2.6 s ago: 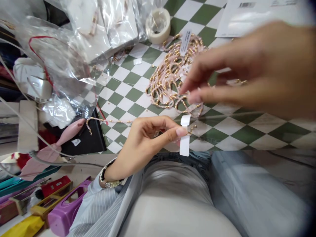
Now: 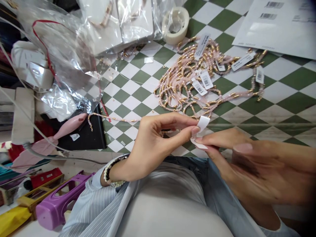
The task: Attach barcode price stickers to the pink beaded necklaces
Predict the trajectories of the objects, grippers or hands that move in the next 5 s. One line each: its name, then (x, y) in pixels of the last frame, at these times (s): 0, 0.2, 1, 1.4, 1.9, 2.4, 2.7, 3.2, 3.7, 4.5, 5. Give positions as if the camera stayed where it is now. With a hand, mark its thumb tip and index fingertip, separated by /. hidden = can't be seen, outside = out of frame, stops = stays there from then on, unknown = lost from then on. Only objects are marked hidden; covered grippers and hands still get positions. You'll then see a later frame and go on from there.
pink and gold beaded necklace: (134, 121) (135, 121) (138, 120) (139, 120) (141, 121) (142, 121) stops
white barcode price sticker: (199, 132) (201, 128) (204, 132) (205, 132) (205, 133) (208, 135) (208, 135) (207, 136) (206, 136) (205, 137) (204, 138)
left hand: (202, 136)/(205, 124) (205, 136)/(206, 123) (206, 132)/(213, 122) (205, 132)/(216, 121) (206, 133)/(215, 123) (207, 134)/(215, 125) (206, 134)/(217, 126) (204, 135)/(217, 128) (206, 135)/(216, 127) stops

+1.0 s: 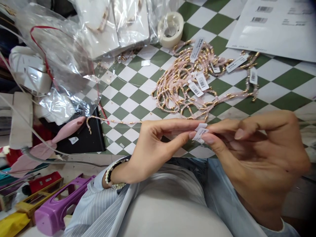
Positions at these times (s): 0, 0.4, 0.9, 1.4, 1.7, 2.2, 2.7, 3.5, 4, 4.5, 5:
pink and gold beaded necklace: (135, 122) (136, 122) (138, 123) stops
white barcode price sticker: (200, 133) (201, 133) (202, 134) (204, 135) (204, 136) (203, 137) (203, 137) (202, 137) (201, 139) stops
left hand: (202, 133)/(209, 123) (201, 132)/(211, 122) (202, 134)/(211, 124) (203, 135)/(211, 126) (203, 135)/(213, 126) (200, 136)/(213, 128) (202, 135)/(212, 127) (204, 138)/(211, 126) (203, 137)/(210, 127) stops
right hand: (206, 131)/(221, 137) (209, 129)/(226, 138) (207, 130)/(229, 136) (207, 132)/(227, 137) (209, 133)/(232, 136) (207, 135)/(233, 136) (205, 135)/(230, 133) (203, 132)/(229, 131) (203, 133)/(228, 130) (203, 134)/(226, 131) (201, 134)/(224, 132)

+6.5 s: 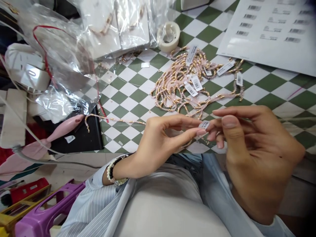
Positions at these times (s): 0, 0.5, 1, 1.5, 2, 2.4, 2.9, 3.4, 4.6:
pink and gold beaded necklace: (139, 122) (131, 123) (160, 144) (155, 129) (156, 127) (152, 126) (151, 124) stops
white barcode price sticker: (203, 126) (191, 120) (185, 121) (183, 83) (187, 74) (180, 73) (180, 71) (184, 81) (182, 79)
left hand: (209, 130)/(205, 124) (191, 120)/(189, 124) (195, 115)/(201, 130) (194, 76)/(190, 90) (180, 82)/(186, 82) (169, 75)/(183, 66) (180, 69)/(176, 72) (186, 88)/(187, 90) (182, 83)/(180, 93)
right hand: (224, 116)/(216, 114) (209, 119)/(206, 121) (191, 108)/(193, 115) (174, 65)/(182, 74) (192, 49)/(189, 73) (181, 71)/(186, 85) (184, 69)/(186, 78) (178, 76)/(185, 83) (197, 50)/(187, 64)

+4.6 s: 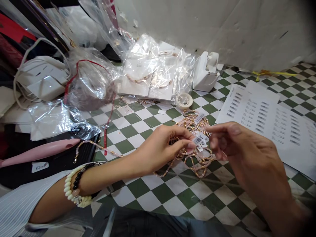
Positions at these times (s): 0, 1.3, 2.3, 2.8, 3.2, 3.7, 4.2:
pink and gold beaded necklace: (162, 174) (162, 176) (196, 177) (185, 182) (199, 196) (228, 224) (251, 218)
white barcode price sticker: (197, 140) (201, 142) (246, 166) (265, 176) (262, 178) stops
left hand: (197, 143)/(193, 151) (204, 141)/(197, 159) (154, 190)/(134, 206) (84, 191)/(94, 204) unknown
right hand: (214, 128)/(203, 132) (205, 134)/(202, 139) unknown

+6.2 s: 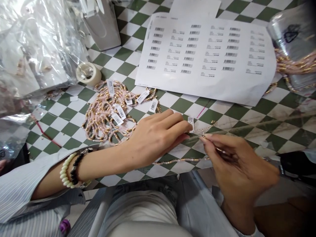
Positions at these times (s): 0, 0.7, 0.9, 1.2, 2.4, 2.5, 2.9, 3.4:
left hand: (189, 133)/(184, 131) (194, 132)/(184, 131) (193, 132)/(185, 131) (191, 130)/(185, 131) (191, 130)/(187, 131) (191, 130)/(187, 130) (189, 128)/(185, 129) (153, 171)/(147, 167)

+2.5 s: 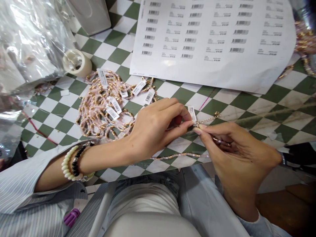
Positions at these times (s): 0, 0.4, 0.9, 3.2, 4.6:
pink and gold beaded necklace: (177, 155) (177, 157) (178, 153) (122, 139) (122, 139)
white barcode price sticker: (192, 114) (193, 115) (186, 118) hidden hidden
left hand: (193, 122)/(188, 123) (191, 120)/(187, 122) (153, 166)/(147, 162) unknown
right hand: (199, 132)/(200, 132) (197, 138)/(198, 129) (213, 118)/(215, 121) unknown

